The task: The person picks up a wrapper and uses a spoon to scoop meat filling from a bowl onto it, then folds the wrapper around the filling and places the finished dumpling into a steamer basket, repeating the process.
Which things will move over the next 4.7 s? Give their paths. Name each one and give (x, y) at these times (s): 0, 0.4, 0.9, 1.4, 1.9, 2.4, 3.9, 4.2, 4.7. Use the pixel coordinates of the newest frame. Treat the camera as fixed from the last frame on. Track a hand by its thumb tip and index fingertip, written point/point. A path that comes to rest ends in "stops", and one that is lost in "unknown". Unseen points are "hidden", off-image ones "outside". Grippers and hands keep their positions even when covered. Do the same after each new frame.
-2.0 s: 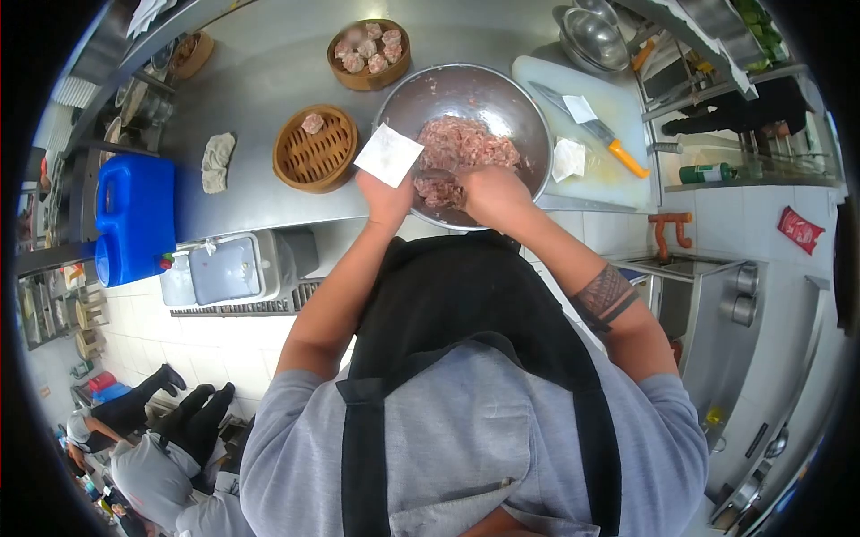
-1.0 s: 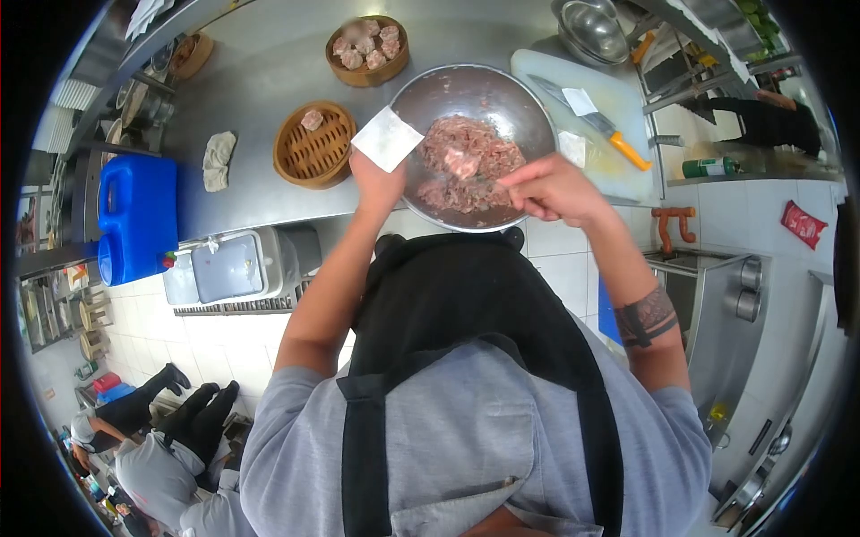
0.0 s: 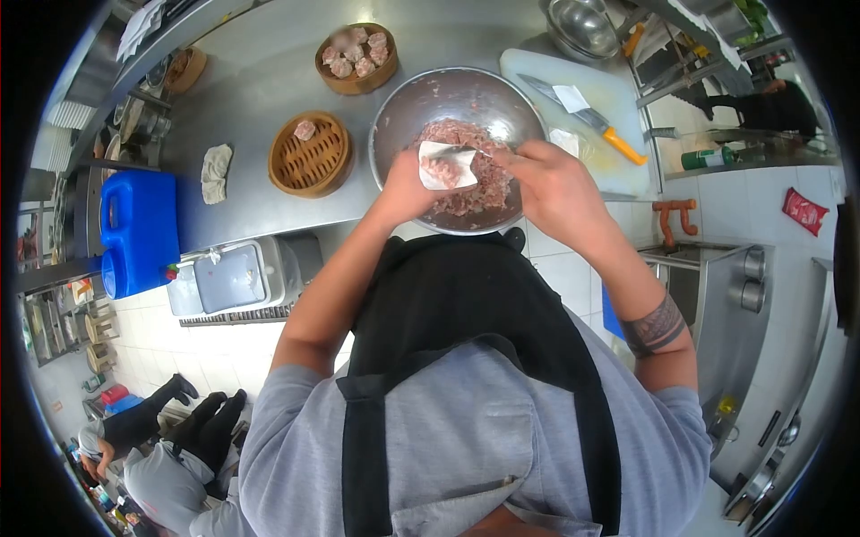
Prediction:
white dumpling wrapper: (446, 166) (453, 169) (453, 171) (462, 178) (468, 180) (455, 175) (403, 150) (375, 150) (376, 158)
metal spoon: (481, 152) (489, 142) (495, 158) (503, 159) (497, 166) (504, 168) (531, 135) (468, 178) (445, 200)
left hand: (466, 183)/(461, 159) (468, 181)/(469, 154) (480, 188)/(480, 160) (496, 193)/(496, 158) (494, 192)/(504, 174) (498, 202)/(491, 155) (456, 159)/(429, 139) (406, 142)/(390, 138) (395, 141)/(377, 143)
right hand: (528, 182)/(502, 156) (546, 169)/(515, 143) (557, 179)/(524, 157) (571, 178)/(539, 156) (574, 183)/(541, 162) (580, 185)/(551, 162) (595, 171)/(573, 151) (491, 198)/(486, 192) (461, 202)/(455, 199)

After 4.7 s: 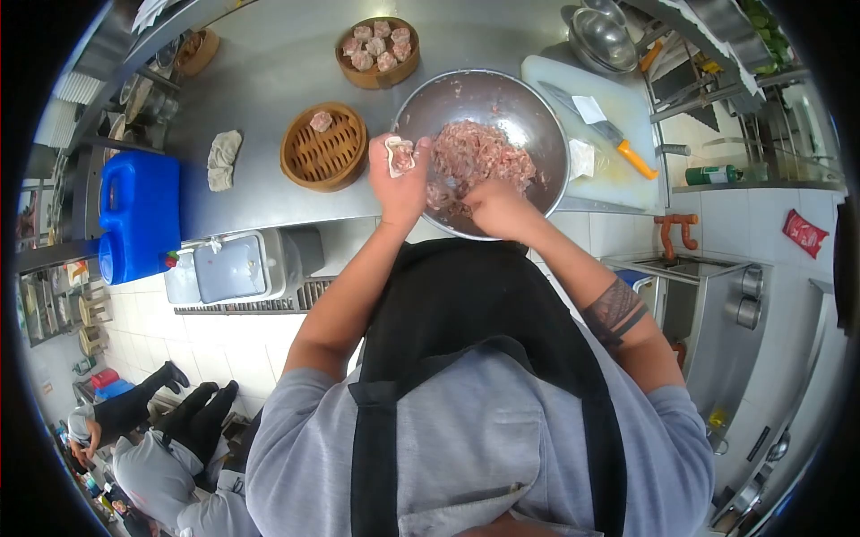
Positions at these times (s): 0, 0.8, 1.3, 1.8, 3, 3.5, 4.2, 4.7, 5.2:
white dumpling wrapper: (399, 156) (421, 142) (410, 158) (417, 146) (495, 193) (495, 191) (492, 192) (491, 189) (496, 194)
metal spoon: (464, 203) (511, 190) (481, 213) (513, 182) (543, 179) (541, 186) (591, 194) (559, 196) (599, 183)
left hand: (421, 140)/(402, 141) (451, 141)/(442, 138) (432, 143)/(415, 139) (447, 144)/(439, 134) (529, 229)/(534, 213) (547, 223)/(535, 191) (541, 221)/(533, 181) stops
right hand: (480, 206)/(473, 203) (541, 198)/(528, 189) (508, 226)/(499, 222) (544, 195)/(532, 193) (589, 185)/(580, 181) (602, 211)/(585, 197) (667, 239)/(639, 201) (640, 237)/(611, 202) (672, 232)/(655, 189)

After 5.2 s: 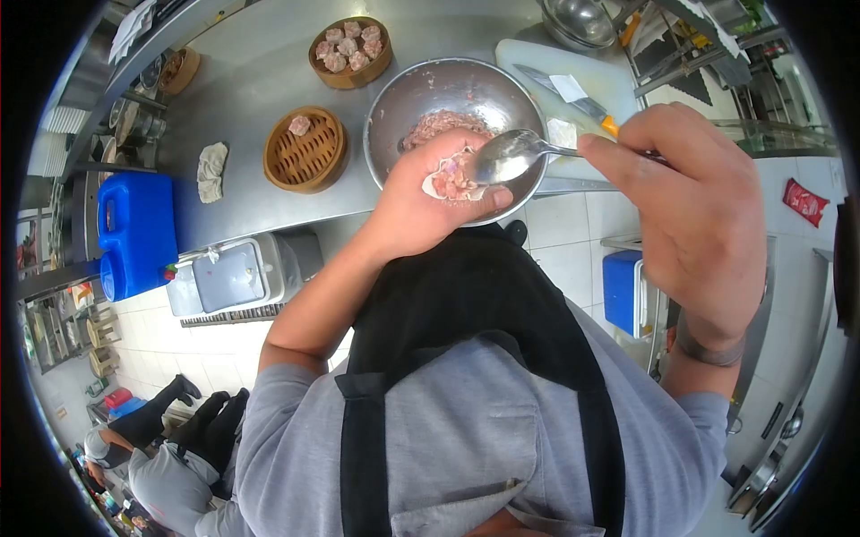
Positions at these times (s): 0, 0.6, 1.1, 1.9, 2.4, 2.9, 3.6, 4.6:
white dumpling wrapper: (456, 176) (452, 171) (419, 149) (383, 142) (387, 134) (382, 139) (390, 127) (374, 130)
metal spoon: (544, 148) (527, 143) (571, 115) (544, 145) (532, 140) (541, 144) (538, 142) (525, 131)
left hand: (508, 202)/(493, 154) (504, 186)/(480, 132) (462, 172)/(442, 132) (432, 149)/(405, 121) (428, 140)/(400, 112) (432, 147)/(418, 110) (437, 132)/(403, 102) (422, 125)/(403, 100)
right hand: (636, 193)/(607, 147) (619, 178)/(586, 141) (649, 150)/(617, 120) (599, 165)/(582, 148) (586, 161)/(569, 140) (586, 166)/(574, 150) (577, 164)/(568, 149) (562, 159)/(550, 140)

